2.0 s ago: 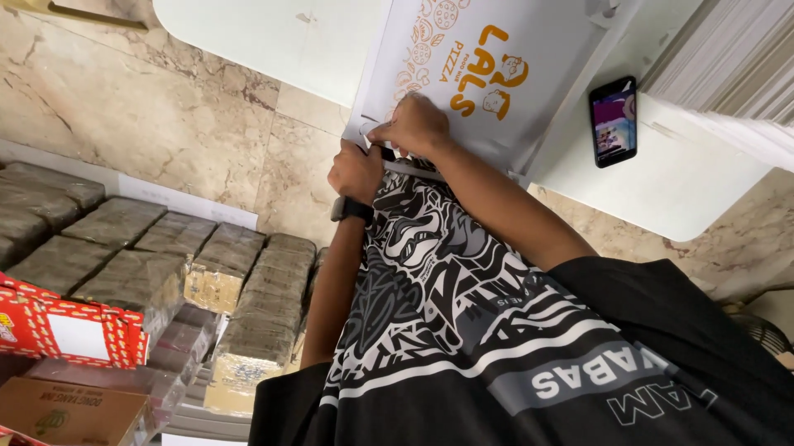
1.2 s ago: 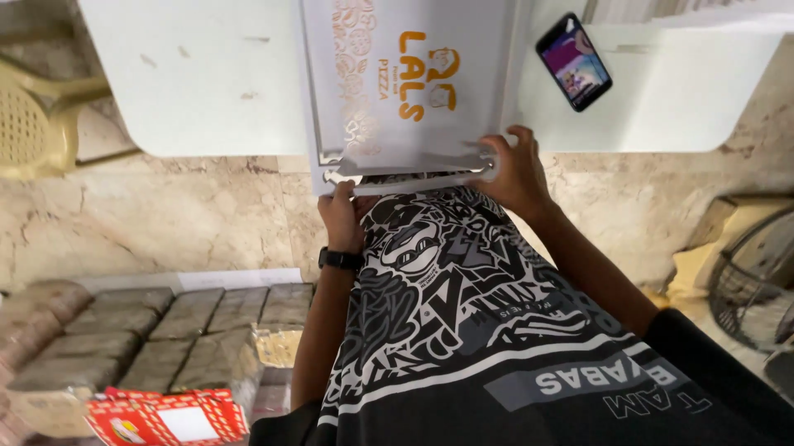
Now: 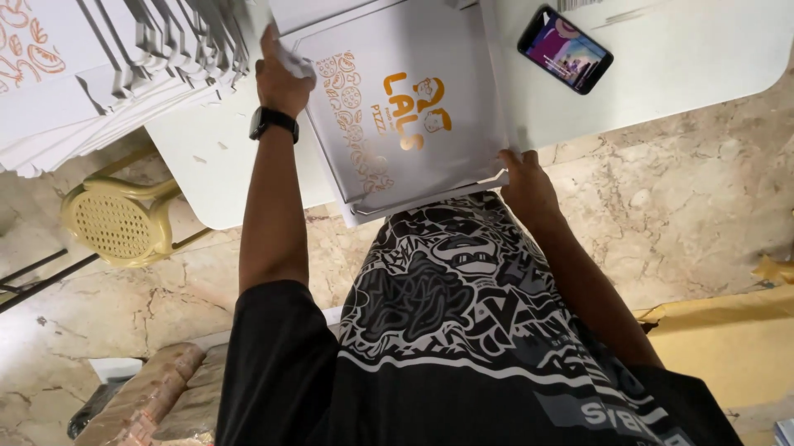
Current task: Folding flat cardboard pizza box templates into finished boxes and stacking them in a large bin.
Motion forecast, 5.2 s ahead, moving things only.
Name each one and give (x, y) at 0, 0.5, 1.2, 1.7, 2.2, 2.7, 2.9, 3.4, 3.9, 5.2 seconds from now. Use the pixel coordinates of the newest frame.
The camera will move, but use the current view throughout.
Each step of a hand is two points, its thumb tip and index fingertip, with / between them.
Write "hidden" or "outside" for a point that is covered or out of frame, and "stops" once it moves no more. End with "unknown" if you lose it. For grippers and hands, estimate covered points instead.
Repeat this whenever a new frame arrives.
white cardboard trim frame: (397, 105) (401, 96) (406, 89) (431, 159) (544, 262) (757, 316) outside outside hidden outside
left hand: (304, 71)/(265, 25) (286, 70)/(278, 21) (243, 69)/(251, 2) (329, 270)/(298, 232) (502, 392)/(478, 406) outside outside outside outside outside
right hand: (514, 187)/(501, 157) (519, 181)/(503, 158) (525, 187)/(518, 154) (555, 151)/(533, 134) (636, 138)/(602, 147) outside outside unknown

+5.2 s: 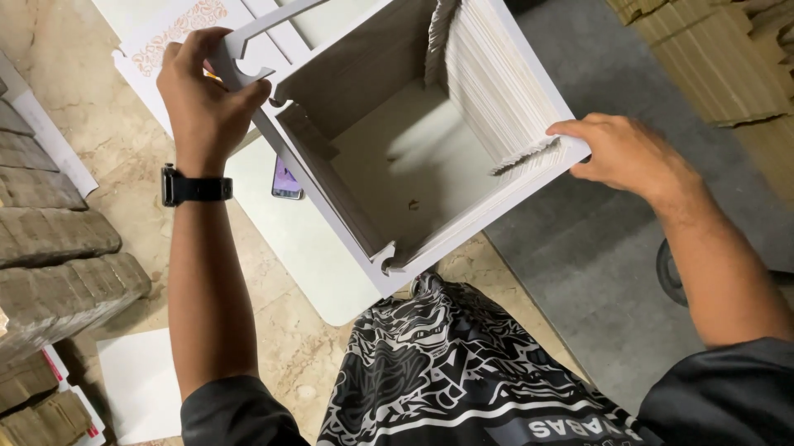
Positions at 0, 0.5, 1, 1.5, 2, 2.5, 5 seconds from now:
white cardboard trim frame: (399, 111) (422, 113) (426, 121) stops
left hand: (261, 89)/(233, 43) (294, 123)/(265, 90) (301, 112)/(261, 75) (333, 231)/(307, 202) (349, 224)/(316, 197) (349, 220)/(316, 194) (266, 389)/(260, 392)
right hand: (582, 167)/(552, 129) (583, 169)/(555, 134) (567, 178)/(545, 133) (605, 130)/(575, 106) (582, 141)/(555, 109) (597, 136)/(570, 107) unknown

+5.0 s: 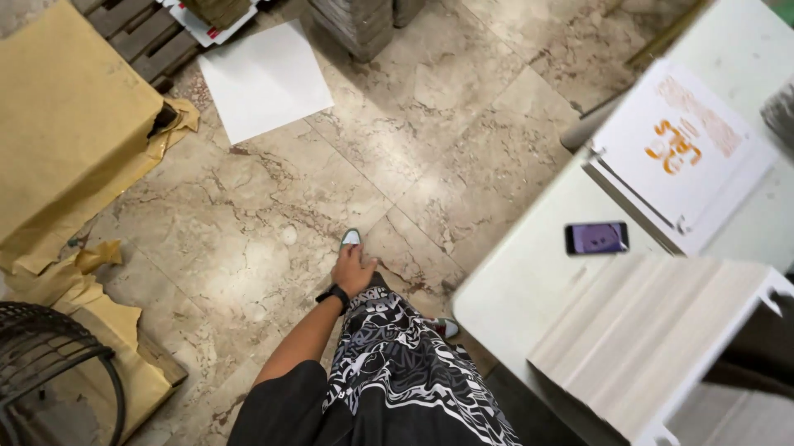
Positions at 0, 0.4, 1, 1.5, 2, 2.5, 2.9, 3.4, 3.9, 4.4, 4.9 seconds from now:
die-cut LALS pizza box blank: (676, 146) (676, 146) (676, 146) (676, 146) outside outside outside outside stops
left hand: (378, 259)/(363, 246) (272, 224)/(275, 245) (344, 151)/(336, 165) (616, 99)/(598, 106) outside outside outside outside/(789, 29) (697, 73)/(696, 76) (729, 71)/(722, 75) (746, 60)/(739, 63)

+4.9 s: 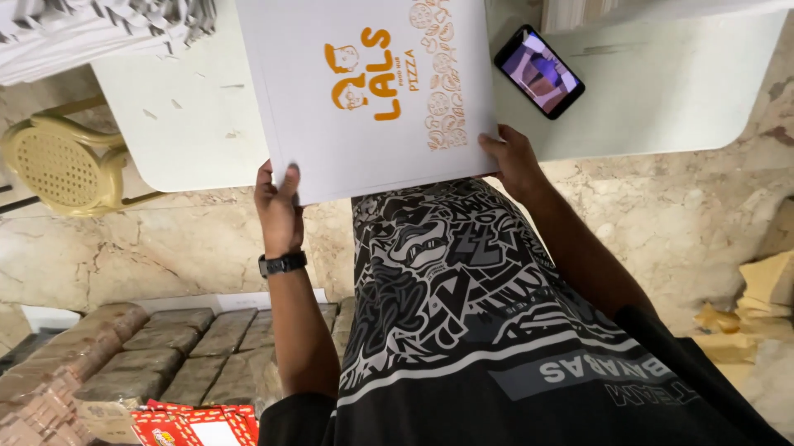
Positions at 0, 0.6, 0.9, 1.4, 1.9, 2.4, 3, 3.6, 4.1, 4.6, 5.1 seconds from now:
LALS pizza printed cardboard sheet: (372, 81) (360, 92) (358, 95) (362, 94) (369, 82) (372, 88) (372, 88) (374, 84) (370, 85) (368, 88) (359, 92)
left hand: (286, 165)/(281, 160) (362, 176)/(365, 188) (363, 175)/(372, 193) (374, 180)/(372, 210) (450, 169)/(431, 93) (437, 172)/(428, 92) (431, 193)/(440, 113) (427, 185)/(440, 117) (417, 141)/(432, 110) (421, 176)/(441, 119) (289, 156)/(258, 135)
right hand: (473, 133)/(481, 126) (431, 159)/(445, 112) (379, 175)/(365, 101) (410, 150)/(412, 136) (431, 188)/(429, 198) (433, 188)/(424, 204) (451, 183)/(428, 205) (426, 175)/(429, 201) (411, 186)/(416, 199) (426, 179)/(431, 201) (431, 184)/(444, 178)

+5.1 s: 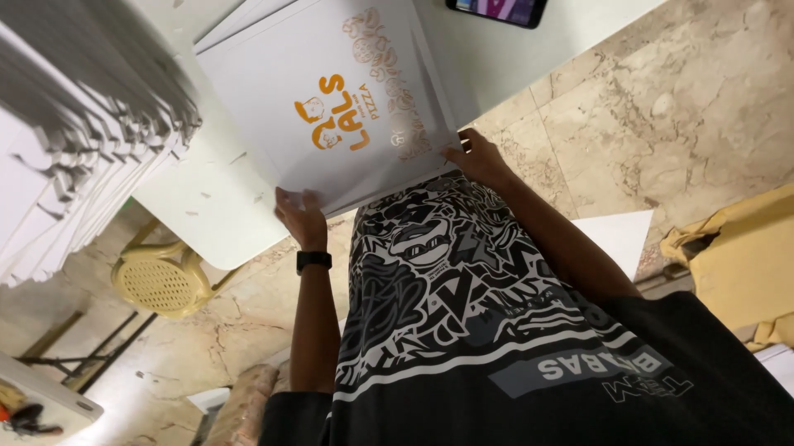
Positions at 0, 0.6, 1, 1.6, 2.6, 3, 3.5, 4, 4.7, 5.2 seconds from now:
LALS pizza printed cardboard sheet: (335, 105) (349, 107) (350, 110) (347, 111) (361, 102) (354, 103) (275, 106) (266, 245) (334, 91) (337, 100)
left hand: (309, 192)/(276, 187) (329, 188)/(318, 202) (325, 190)/(318, 200) (327, 211)/(320, 217) (365, 218)/(360, 224) (355, 191)/(357, 197) (236, 242)/(213, 259) (145, 375)/(137, 305) outside (443, 127)/(397, 64)
right hand: (442, 153)/(454, 141) (332, 202)/(359, 200) (326, 201)/(343, 201) (322, 201)/(335, 200) (339, 200)/(358, 191) (338, 194)/(354, 188) (340, 85)/(369, 91) (432, 166)/(413, 151) (445, 150)/(453, 155) (444, 151)/(446, 154)

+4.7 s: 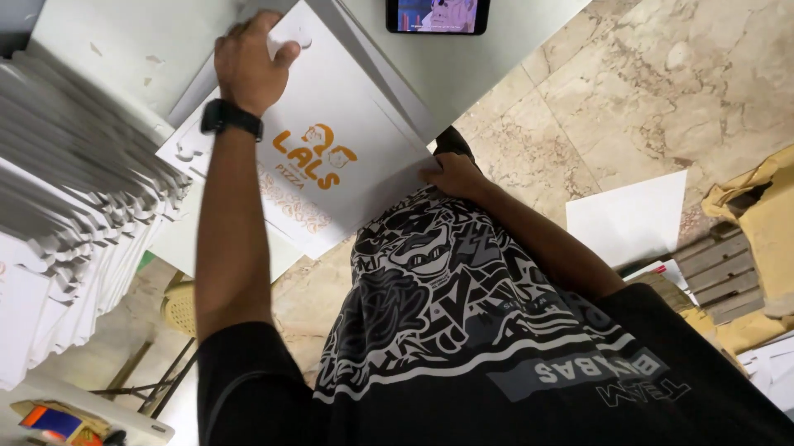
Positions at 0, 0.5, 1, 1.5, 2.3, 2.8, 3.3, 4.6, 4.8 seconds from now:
left hand: (295, 44)/(279, 22) (414, 152)/(357, 103) (405, 158)/(351, 102) (421, 176)/(374, 107) (420, 176)/(375, 108) (394, 173)/(374, 112) (408, 172)/(375, 112) (308, 240)/(298, 242) (311, 238)/(308, 248)
right hand: (421, 173)/(432, 174) (421, 173)/(427, 173) (415, 186)/(425, 186) (437, 151)/(429, 177) (435, 156)/(431, 186) (412, 168)/(422, 180) (407, 170)/(416, 184) (415, 161)/(416, 148) (348, 201)/(354, 198)

